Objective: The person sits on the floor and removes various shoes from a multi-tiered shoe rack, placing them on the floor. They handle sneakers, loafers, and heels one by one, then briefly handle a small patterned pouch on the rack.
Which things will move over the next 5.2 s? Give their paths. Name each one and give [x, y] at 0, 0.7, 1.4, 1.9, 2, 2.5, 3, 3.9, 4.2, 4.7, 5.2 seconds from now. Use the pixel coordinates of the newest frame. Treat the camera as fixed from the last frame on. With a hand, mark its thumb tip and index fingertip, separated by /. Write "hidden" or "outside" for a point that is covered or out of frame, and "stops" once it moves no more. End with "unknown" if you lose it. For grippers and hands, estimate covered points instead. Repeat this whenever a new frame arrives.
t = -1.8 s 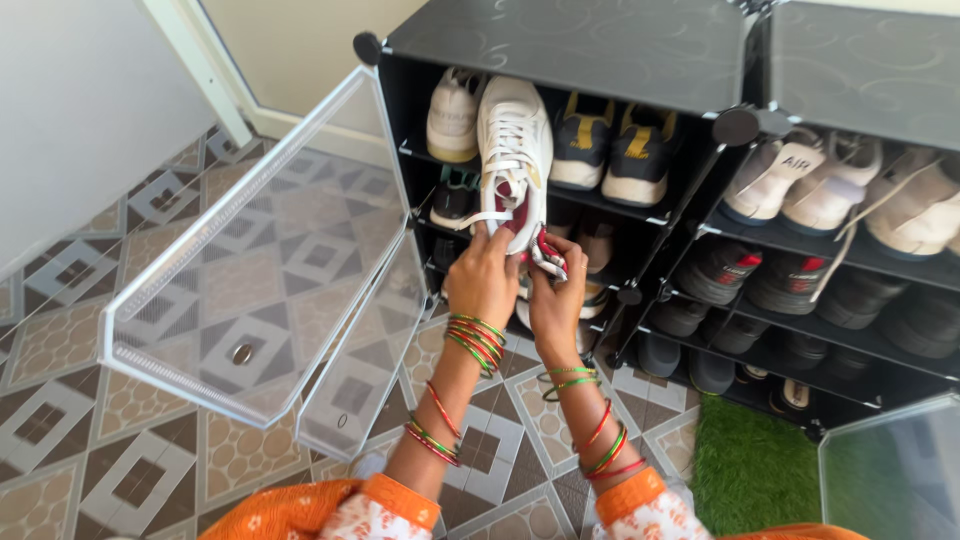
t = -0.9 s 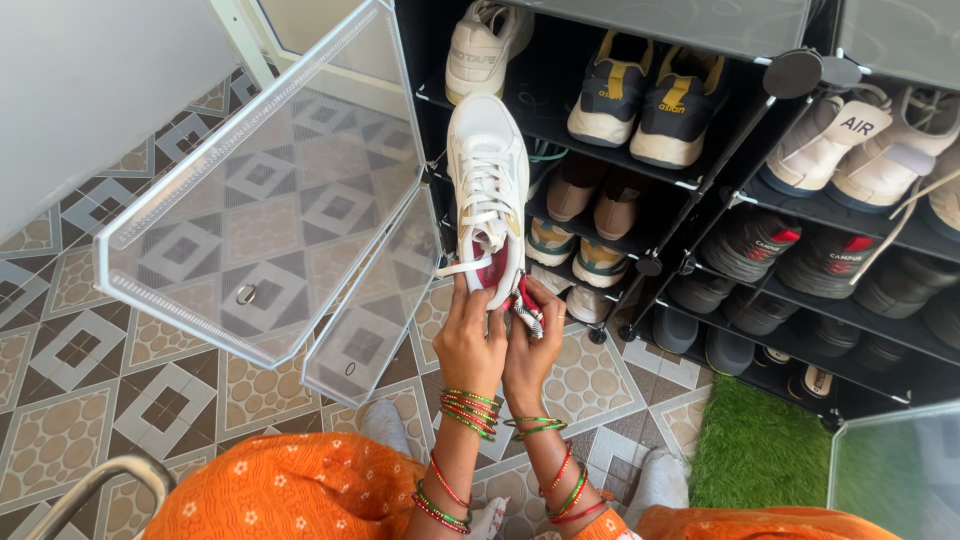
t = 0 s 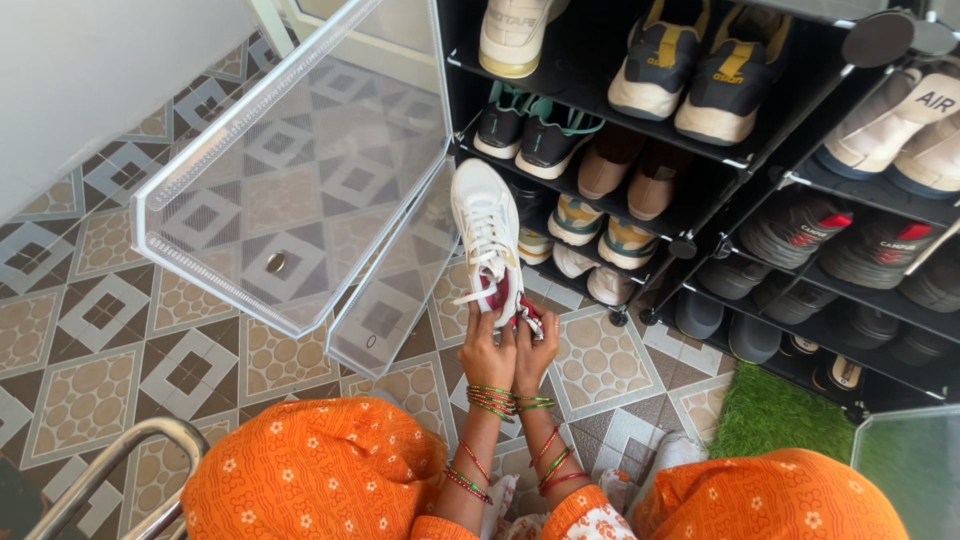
white sneaker with maroon lining: [487, 237] [476, 279] [460, 296] [457, 306] [458, 305] [449, 283] stops
white sneaker with maroon lining: [518, 30] [518, 30] [518, 30] [518, 30] [518, 30] [518, 30] [518, 30] [518, 30] [502, 6] [515, 2] outside
red and white patterned cloth: [530, 318] [525, 339] [504, 350] [504, 346] [506, 341] [523, 305] [525, 235] [542, 52] [544, 40] stops
left hand: [504, 321]/[498, 312] [502, 351]/[494, 341] [492, 360]/[482, 354] [496, 358]/[484, 346] [496, 350]/[484, 340] [510, 314]/[503, 300] [513, 249]/[505, 234] [519, 63]/[508, 45] [512, 44]/[488, 12] [518, 12]/outside [522, 10]/outside
right hand: [522, 317]/[527, 305] [516, 343]/[517, 333] [495, 352]/[491, 337] [497, 345]/[495, 332] [498, 341]/[496, 327] [519, 313]/[517, 299] [522, 247]/[519, 228] [545, 63]/[554, 36] [545, 47]/[552, 19] [539, 50]/[541, 26] [534, 47]/[545, 18]

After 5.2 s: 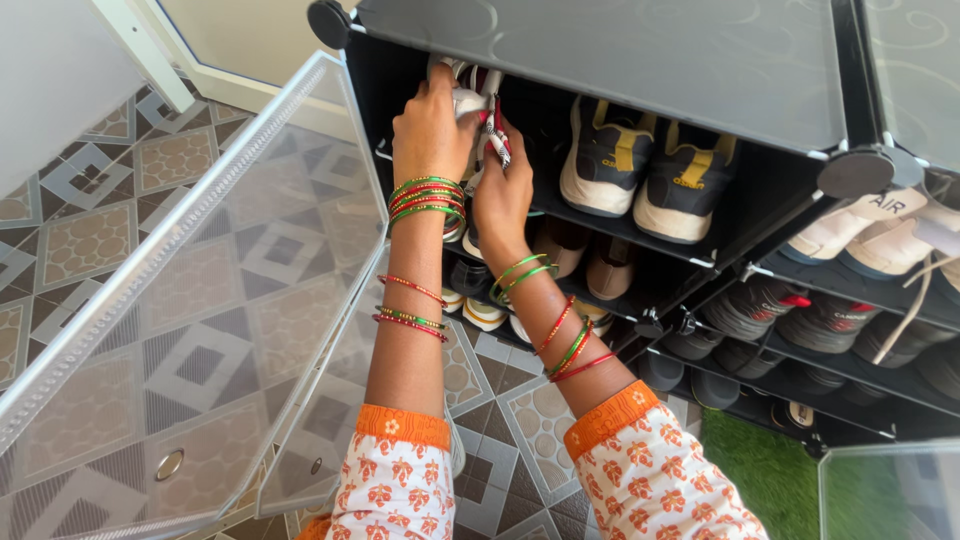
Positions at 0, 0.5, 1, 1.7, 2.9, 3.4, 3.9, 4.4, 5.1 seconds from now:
white sneaker with maroon lining: [470, 99] [471, 119] [482, 161] [487, 233] [441, 347] [453, 355] [467, 363] [473, 374] [485, 414]
red and white patterned cloth: [495, 135] [513, 175] [538, 244] [542, 323] [498, 373] [504, 376] [510, 382] [510, 400] [523, 374]
left hand: [476, 111]/[447, 80] [483, 168]/[463, 142] [509, 248]/[489, 228] [507, 344]/[490, 320] [478, 407]/[463, 397] [484, 405]/[471, 395] [491, 407]/[479, 398] [494, 419]/[484, 409] [503, 402]/[492, 384]
right hand: [493, 148]/[500, 116] [502, 181]/[512, 142] [526, 254]/[534, 208] [533, 334]/[534, 289] [493, 380]/[487, 357] [501, 383]/[496, 364] [508, 390]/[503, 372] [503, 405]/[500, 386] [519, 381]/[521, 361]

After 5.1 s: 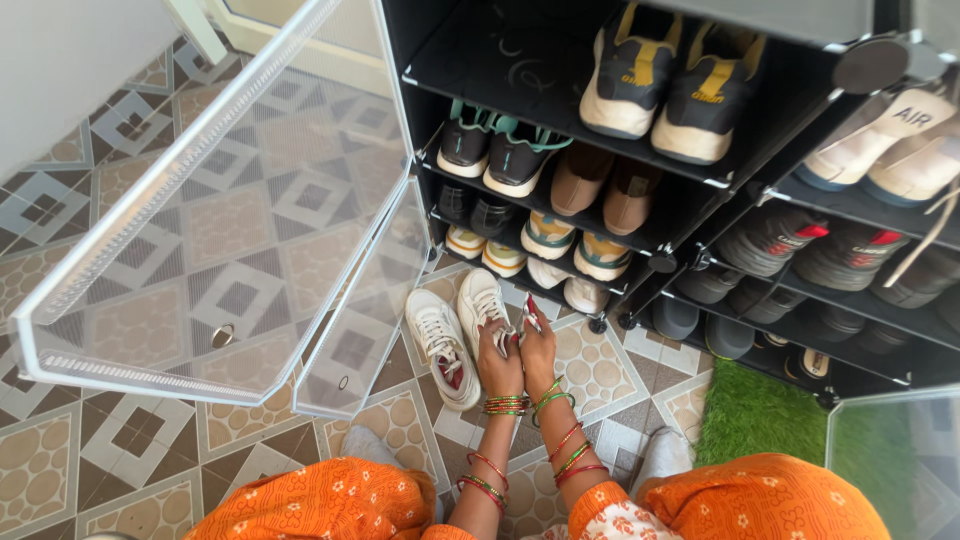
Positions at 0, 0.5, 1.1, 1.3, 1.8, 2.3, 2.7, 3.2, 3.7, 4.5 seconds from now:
navy and yellow sneaker: [630, 72] [630, 72] [630, 72] [630, 72] [630, 72] [639, 78] [633, 84] [623, 84] [614, 106] [579, 165]
red and white patterned cloth: [531, 315] [558, 277] [627, 226] [658, 193] [680, 113] [672, 104] [670, 106] [659, 132] [642, 214] [615, 309]
left hand: [511, 338]/[500, 321] [541, 308]/[527, 284] [600, 261]/[579, 218] [627, 224]/[607, 176] [644, 136]/[616, 83] [637, 102]/[621, 32] [643, 92]/[633, 29] [631, 113]/[618, 75] [608, 196]/[602, 161] [578, 295]/[573, 274]
right hand: [527, 321]/[530, 303] [553, 289]/[555, 265] [625, 237]/[638, 201] [655, 200]/[663, 166] [677, 125]/[687, 91] [670, 115]/[677, 81] [666, 117]/[667, 91] [654, 150]/[662, 121] [635, 226]/[639, 196] [606, 313]/[609, 281]

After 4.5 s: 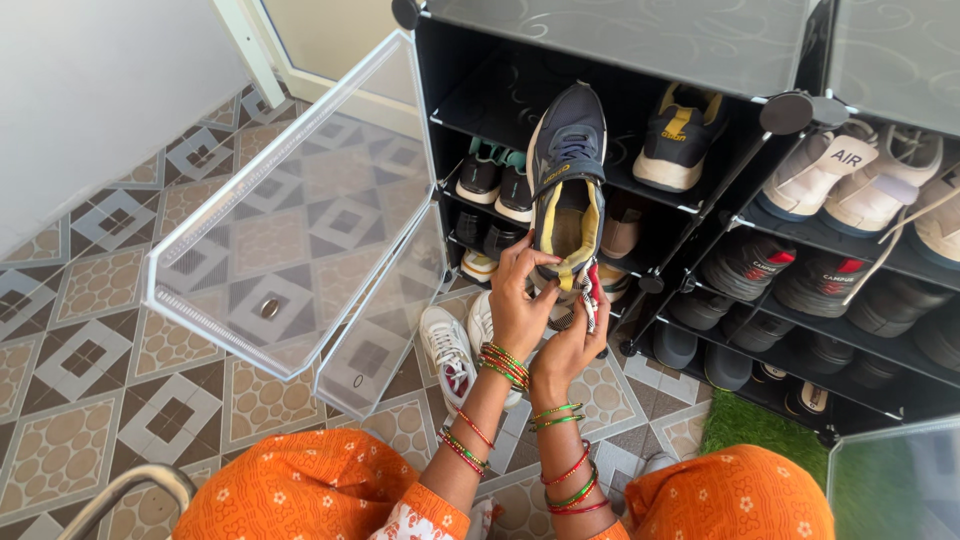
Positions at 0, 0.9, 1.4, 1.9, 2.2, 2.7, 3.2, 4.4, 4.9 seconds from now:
navy and yellow sneaker: [569, 183] [492, 225] [477, 263] [474, 293] [475, 311] [477, 315] [478, 328] [474, 320] [474, 320]
red and white patterned cloth: [590, 297] [534, 317] [519, 337] [514, 351] [513, 361] [512, 365] [514, 361] [586, 279] [668, 209]
left hand: [559, 282]/[554, 262] [501, 313]/[494, 296] [495, 334]/[483, 323] [493, 354]/[479, 344] [495, 365]/[481, 357] [495, 370]/[482, 361] [492, 370]/[479, 342] [563, 293]/[552, 262] [636, 222]/[632, 180]
right hand: [582, 299]/[586, 274] [533, 319]/[534, 302] [522, 339]/[521, 323] [517, 355]/[517, 344] [517, 365]/[517, 356] [517, 368]/[518, 360] [518, 365]/[519, 358] [590, 285]/[588, 275] [670, 217]/[672, 197]

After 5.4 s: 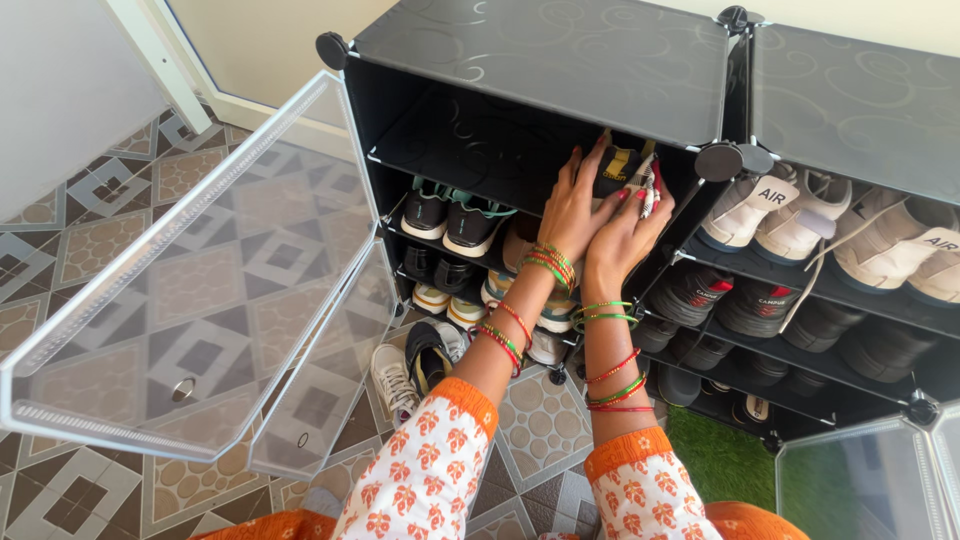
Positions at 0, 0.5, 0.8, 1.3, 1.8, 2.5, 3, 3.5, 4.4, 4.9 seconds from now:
navy and yellow sneaker: [618, 168] [620, 166] [607, 166] [565, 193] [540, 256] [497, 310] [499, 340] [506, 365] [501, 395] [497, 395]
red and white patterned cloth: [643, 186] [636, 194] [629, 203] [584, 273] [572, 353] [546, 384] [541, 401] [543, 412] [543, 429] [538, 431]
left hand: [623, 197]/[599, 137] [628, 180]/[605, 153] [615, 189]/[590, 161] [564, 256]/[540, 237] [551, 336]/[530, 319] [522, 380]/[502, 363] [523, 394]/[502, 384] [528, 413]/[512, 406] [522, 437]/[509, 425] [518, 444]/[509, 409]
right hand: [640, 194]/[655, 174] [634, 200]/[649, 180] [624, 209]/[640, 187] [584, 276]/[593, 249] [580, 351]/[583, 319] [547, 385]/[548, 358] [538, 399]/[541, 376] [544, 414]/[545, 400] [542, 431]/[549, 426] [536, 426]/[548, 422]

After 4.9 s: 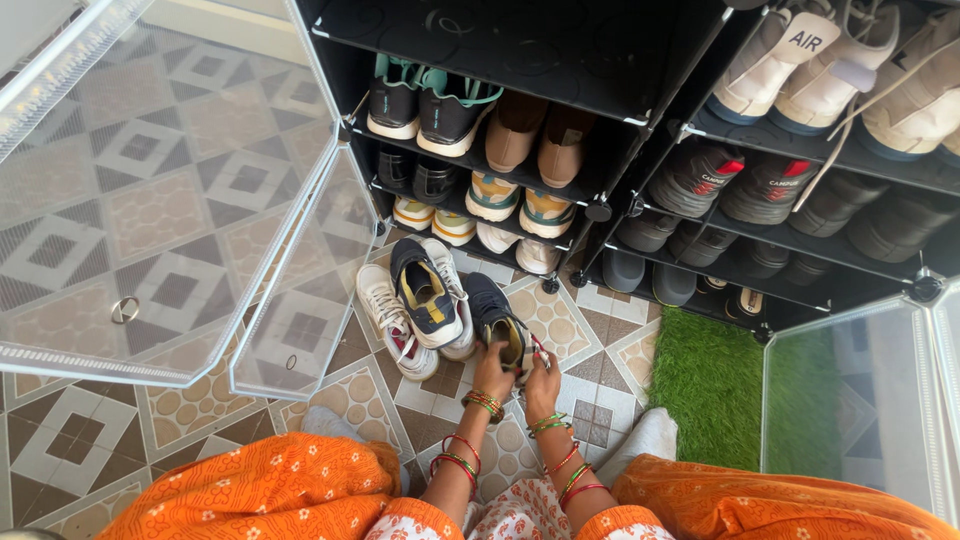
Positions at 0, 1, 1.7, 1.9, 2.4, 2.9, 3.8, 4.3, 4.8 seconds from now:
brown loafer: [562, 147] [562, 147] [562, 147] [562, 147] [561, 154] [558, 182] [542, 250] [532, 289] [533, 306]
red and white patterned cloth: [537, 354] [571, 250] [590, 181] [588, 170] [587, 177] [584, 231] [580, 327] [578, 346] [575, 351]
left hand: [518, 368]/[507, 335] [560, 272]/[549, 232] [568, 202]/[539, 159] [567, 191]/[534, 150] [564, 186]/[535, 153] [529, 210]/[531, 203] [535, 313]/[523, 293] [535, 341]/[524, 327] [537, 344]/[526, 334]
right hand: [535, 349]/[547, 345] [582, 254]/[581, 244] [595, 182]/[595, 174] [592, 171]/[591, 163] [591, 174]/[587, 167] [587, 230]/[586, 221] [584, 327]/[573, 326] [582, 345]/[572, 339] [579, 351]/[570, 350]

